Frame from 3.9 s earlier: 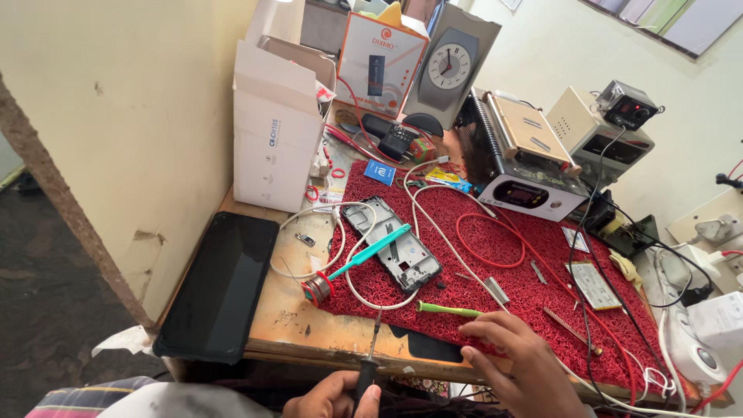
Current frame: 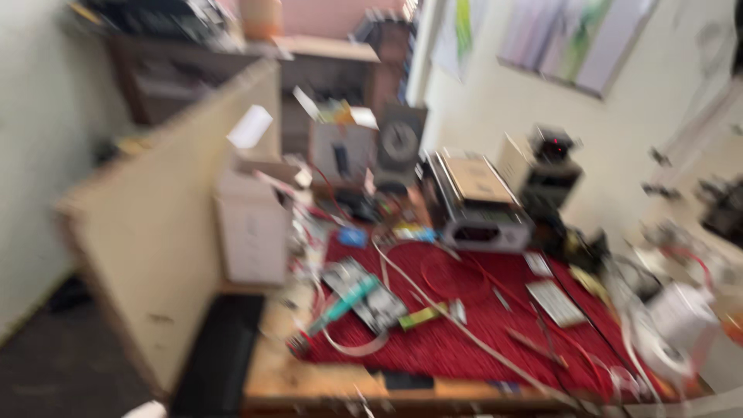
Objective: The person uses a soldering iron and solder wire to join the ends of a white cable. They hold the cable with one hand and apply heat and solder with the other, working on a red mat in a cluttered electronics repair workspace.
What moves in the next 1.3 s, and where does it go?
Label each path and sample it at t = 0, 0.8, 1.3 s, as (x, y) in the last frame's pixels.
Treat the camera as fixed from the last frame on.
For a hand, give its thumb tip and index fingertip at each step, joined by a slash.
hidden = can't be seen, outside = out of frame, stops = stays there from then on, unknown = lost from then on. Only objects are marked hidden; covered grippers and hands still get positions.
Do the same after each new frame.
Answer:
right hand: (405, 374)/(403, 374) (459, 330)/(472, 328) (463, 334)/(474, 331)

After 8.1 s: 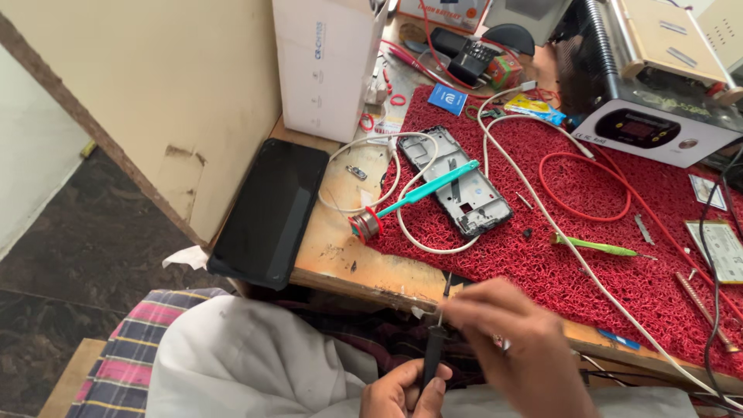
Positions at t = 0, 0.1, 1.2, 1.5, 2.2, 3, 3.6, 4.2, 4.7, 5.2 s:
left hand: (439, 379)/(442, 376) (440, 382)/(443, 375) (420, 369)/(446, 387) (416, 365)/(442, 393) (417, 363)/(440, 398) (418, 361)/(440, 397) (427, 365)/(439, 392) (429, 365)/(443, 394) (416, 360)/(441, 398) (420, 360)/(441, 398)
right hand: (459, 325)/(443, 307) (467, 321)/(451, 302) (465, 324)/(458, 304) (467, 313)/(464, 297) (467, 293)/(469, 278) (466, 288)/(464, 276) (470, 287)/(466, 275) (474, 285)/(474, 271) (474, 289)/(476, 276) (472, 291)/(475, 278)

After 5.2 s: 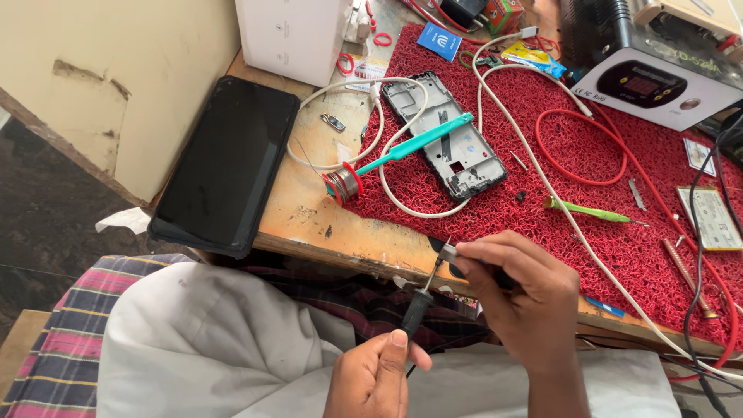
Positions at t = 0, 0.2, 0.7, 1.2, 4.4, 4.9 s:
black-handled soldering iron: (417, 307) (418, 306) (410, 309) (410, 317) hidden outside
small green screwdriver: (592, 211) (592, 211) (592, 211) (592, 211) (603, 171) (580, 273)
small flat metal blade: (448, 252) (444, 251) (429, 253) (450, 249) hidden outside
left hand: (398, 333)/(418, 370) (409, 335)/(419, 361) (409, 350)/(402, 319) (404, 357)/(397, 321) (586, 183)/(570, 173) (581, 281)/(566, 263)
right hand: (459, 260)/(463, 246) (453, 261)/(456, 248) (441, 265)/(439, 250) (471, 255)/(470, 238) (730, 218)/(738, 209) outside

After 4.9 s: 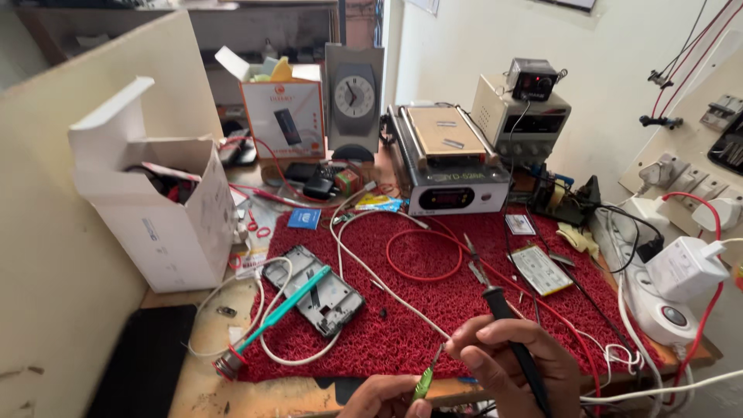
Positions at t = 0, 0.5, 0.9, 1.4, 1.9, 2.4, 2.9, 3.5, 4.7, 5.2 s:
black-handled soldering iron: (499, 305) (488, 334) (473, 333) (475, 336) (481, 341) (482, 343) (484, 344) (484, 341) (463, 348) (459, 350)
small green screwdriver: (424, 382) outside outside outside outside outside outside outside outside outside
left hand: (422, 390)/(412, 378) outside/(416, 408) outside outside outside outside outside outside outside outside
right hand: (477, 350)/(486, 336) (464, 394)/(481, 372) (460, 402)/(478, 374) (458, 406)/(476, 381) (461, 409)/(480, 386) (461, 412)/(479, 387) (464, 412)/(482, 392) (465, 413)/(484, 384) outside/(488, 401) outside/(486, 406)

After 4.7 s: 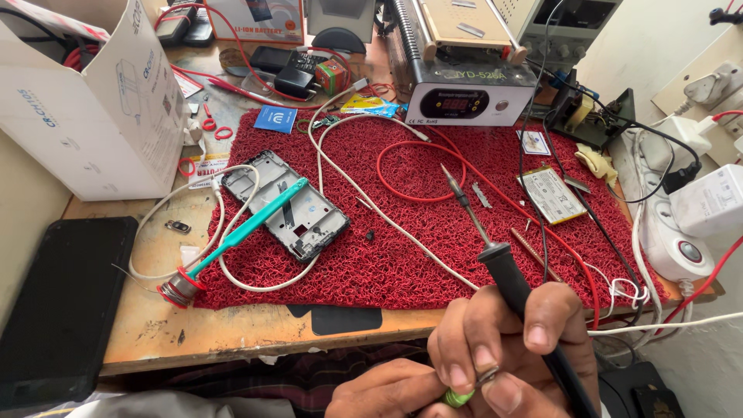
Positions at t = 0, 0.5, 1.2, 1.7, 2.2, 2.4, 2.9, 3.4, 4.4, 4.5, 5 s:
black-handled soldering iron: (504, 268) (498, 271) (541, 219) (496, 214) (496, 211) (495, 212) (492, 213) (494, 214) (489, 217) (491, 219) (488, 226)
small green screwdriver: (457, 396) (454, 403) (370, 283) (375, 279) (371, 283) (372, 289) (386, 268) (385, 266) (382, 271) (378, 270) (364, 283)
left hand: (449, 406)/(451, 377) (445, 408)/(449, 386) (358, 300)/(356, 284) (369, 289)/(366, 268) (369, 294)/(361, 274) (369, 297)/(360, 279) (378, 277)/(367, 275) (393, 279)/(385, 255) (381, 289)/(373, 257) (373, 291)/(365, 251) (165, 287)/(111, 277)
right hand: (496, 382)/(538, 340) (489, 391)/(534, 345) (511, 248)/(523, 218) (510, 230)/(485, 212) (517, 230)/(488, 202) (518, 232)/(487, 202) (514, 231)/(483, 204) (516, 231)/(483, 208) (503, 231)/(481, 215) (492, 229)/(478, 220) (489, 230)/(476, 220)

